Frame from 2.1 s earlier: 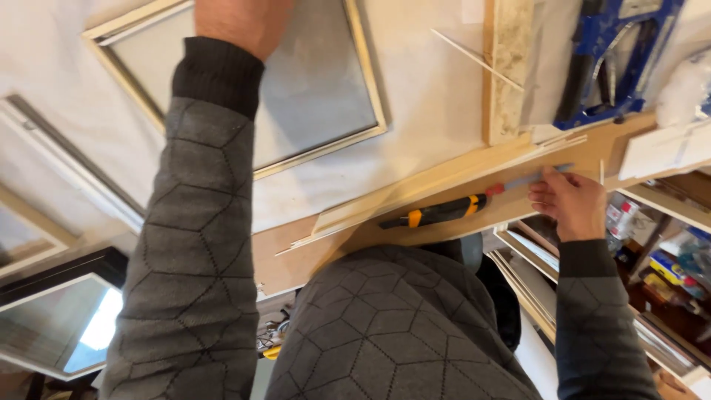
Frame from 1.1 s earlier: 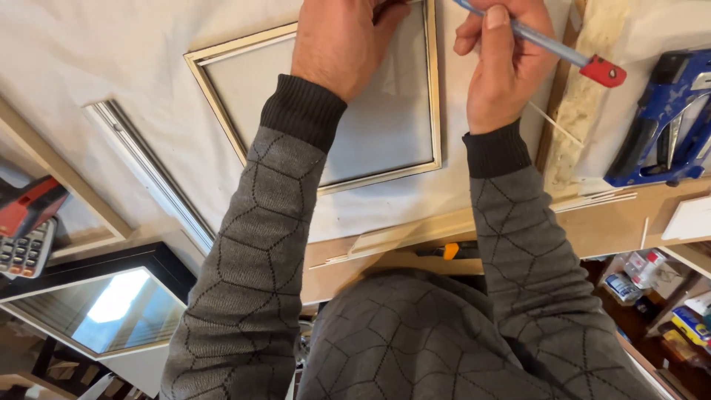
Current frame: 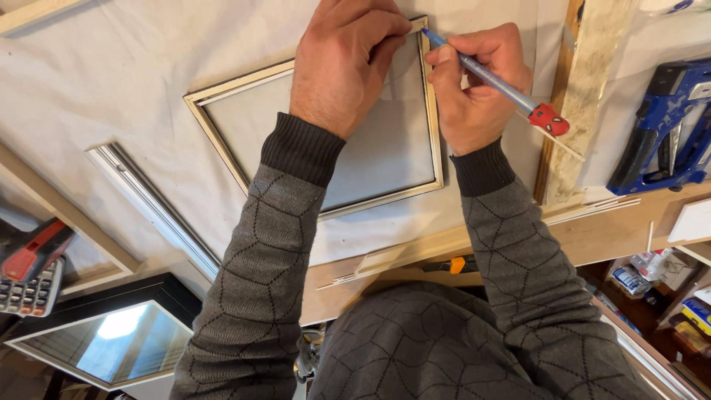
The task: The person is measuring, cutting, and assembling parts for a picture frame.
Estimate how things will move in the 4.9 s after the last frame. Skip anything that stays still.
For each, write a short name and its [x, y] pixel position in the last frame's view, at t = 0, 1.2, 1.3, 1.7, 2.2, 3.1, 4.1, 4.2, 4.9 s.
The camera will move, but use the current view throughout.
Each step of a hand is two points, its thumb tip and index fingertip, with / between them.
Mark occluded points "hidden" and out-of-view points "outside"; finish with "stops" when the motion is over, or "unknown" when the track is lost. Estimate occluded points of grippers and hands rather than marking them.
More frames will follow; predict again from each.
blue pen with red topper: [494, 82] [441, 80] [439, 78] [439, 78] [475, 77] [484, 91] stops
short thin white strip: [283, 74] [302, 67] [301, 64] [304, 64] [305, 61] [296, 70] stops
left hand: [398, 40]/[400, 27] [179, 119]/[173, 100] [183, 118]/[174, 99] [183, 107]/[181, 100] [185, 101]/[174, 83] [394, 49]/[405, 23] [388, 48]/[402, 27] stops
right hand: [447, 46]/[462, 44] [416, 31]/[434, 17] [418, 32]/[432, 19] [414, 30]/[429, 22] [461, 40]/outside [441, 52]/[457, 49] stops

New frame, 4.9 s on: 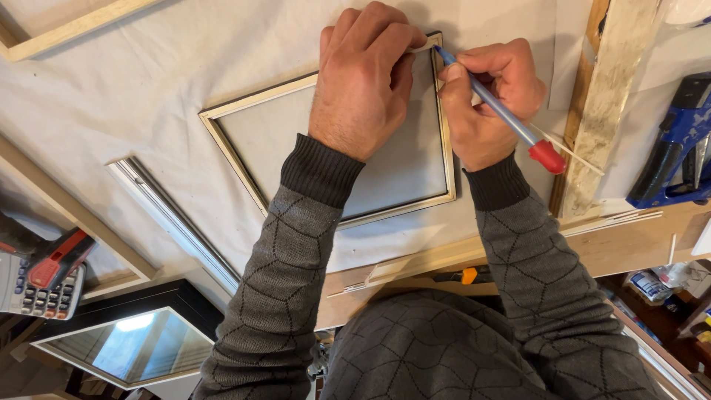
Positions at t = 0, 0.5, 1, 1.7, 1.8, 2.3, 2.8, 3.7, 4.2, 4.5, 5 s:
blue pen with red topper: [500, 109] [508, 105] [543, 71] [491, 190] hidden hidden hidden hidden hidden hidden hidden
black and orange utility knife: [472, 274] [472, 274] [472, 274] [486, 275] [484, 273] [510, 301] [477, 303] [505, 278] [467, 295] [461, 301] [451, 295]
short thin white strip: [309, 83] [304, 85] [300, 87] [365, 293] [377, 303] [306, 361] [388, 312] [464, 274] [446, 299] [439, 302] [443, 306]
left hand: [403, 60]/[418, 42] [404, 62]/[412, 43] [394, 63]/[403, 54] [365, 316]/[360, 312] [372, 329]/[368, 323] [280, 360]/[275, 359] [376, 321]/[371, 320] [425, 290]/[420, 288] [418, 295]/[413, 295] [417, 293]/[409, 300] [421, 297]/[413, 304]
right hand: [455, 63]/[470, 63] [490, 54]/[486, 35] [507, 102]/[516, 126] [490, 298]/[498, 276] [492, 294]/[496, 277] [506, 323]/[514, 302] [480, 323]/[478, 306] [506, 306]/[513, 288] [473, 315]/[472, 299] [463, 319]/[460, 305] [456, 311]/[454, 298]

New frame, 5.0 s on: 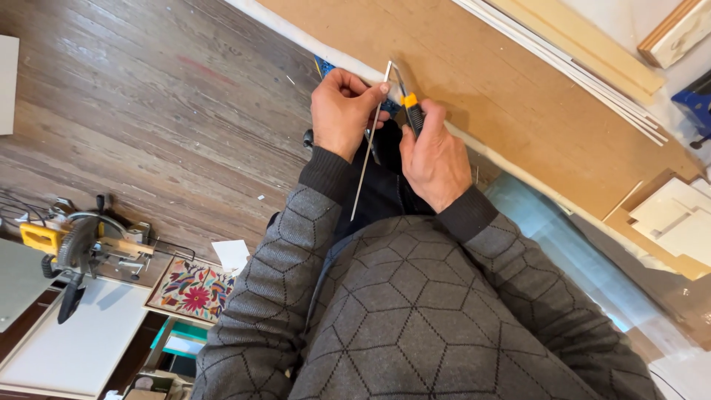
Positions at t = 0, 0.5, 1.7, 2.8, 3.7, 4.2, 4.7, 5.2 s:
black and orange utility knife: [412, 111] [377, 129] [400, 110] [400, 111] [406, 113] stops
short thin white strip: [371, 141] [113, 138] [373, 152] [371, 152] [373, 150] [372, 154] [387, 78] [388, 77]
left hand: [384, 83]/[363, 91] [23, 97]/[25, 89] [382, 89]/[369, 95] [383, 90]/[369, 97] [387, 90]/[371, 99] [386, 82]/[364, 96] [385, 74]/[357, 76] [385, 79]/[351, 70]
right hand: [407, 129]/[427, 102] [371, 155]/[378, 120] [401, 136]/[403, 89] [404, 138]/[407, 88] [400, 135]/[421, 127] stops

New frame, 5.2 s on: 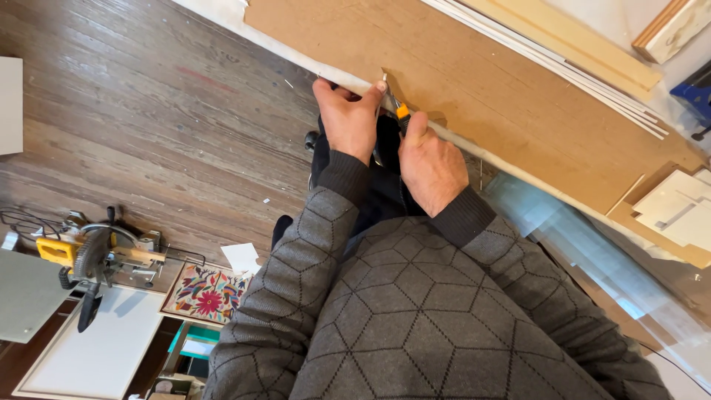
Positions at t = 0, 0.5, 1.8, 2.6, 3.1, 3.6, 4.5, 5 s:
black and orange utility knife: [403, 116] [404, 116] [496, 100] stops
short thin white strip: [383, 80] [383, 77] [368, 91] outside outside outside outside outside
left hand: [381, 82]/[347, 76] [380, 81]/[340, 73] [423, 87]/[424, 76] outside outside outside outside outside
right hand: [400, 138]/[419, 131] [405, 140]/[421, 131] [458, 86]/[461, 83] outside outside outside outside outside

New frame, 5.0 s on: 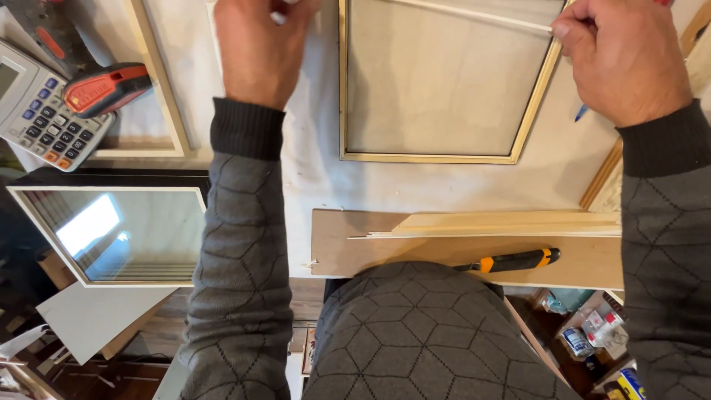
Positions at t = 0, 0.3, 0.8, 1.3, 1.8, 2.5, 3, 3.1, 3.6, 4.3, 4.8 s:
small wooden picture frame with glass: [442, 67] [442, 67] [442, 67] [426, 65] [421, 83] [411, 148] stops
long thin white strip: hidden hidden hidden hidden hidden hidden [484, 259] [470, 262] [453, 294] [491, 203] [508, 206]
left hand: outside outside/[322, 3] outside outside [393, 16]/[396, 18] [328, 144]/[325, 117] [346, 259]/[349, 252] [344, 256]/[344, 254] [333, 284]/[330, 283] [343, 201]/[335, 185] [349, 196]/[349, 193]
right hand: [558, 25]/[568, 32] [557, 4]/[567, 13] [631, 18]/[638, 34] [541, 140]/[536, 141] [439, 190]/[431, 177] [495, 138]/[503, 108] [494, 255]/[493, 243] [478, 264]/[479, 252] [436, 298]/[438, 286] [493, 190]/[497, 187] [470, 195]/[482, 190]

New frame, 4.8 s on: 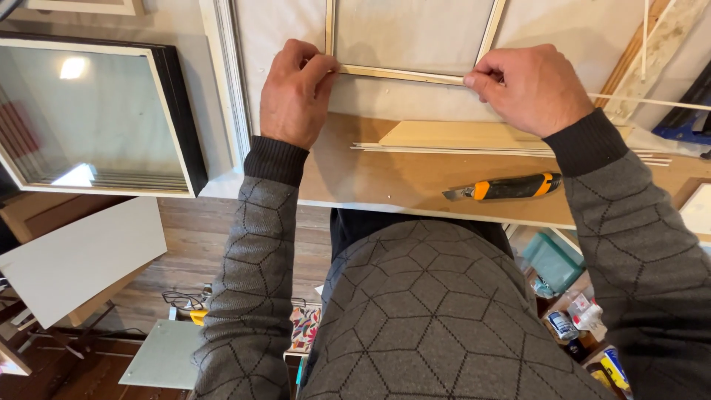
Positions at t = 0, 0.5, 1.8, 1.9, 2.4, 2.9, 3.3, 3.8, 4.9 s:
blue pen with red topper: hidden hidden hidden hidden [520, 125] [500, 145] stops
long thin white strip: [511, 84] [523, 84] [539, 93] [535, 91] [563, 94] [526, 88] [525, 90] stops
left hand: [332, 72]/[332, 66] [332, 69]/[332, 65] [465, 89]/[465, 83] [462, 89]/[464, 82] stops
right hand: [468, 80]/[481, 79] [494, 79]/[503, 77] [543, 50]/[548, 58] [548, 51]/[550, 60] [529, 102]/[516, 86] [483, 103]/[501, 105] stops

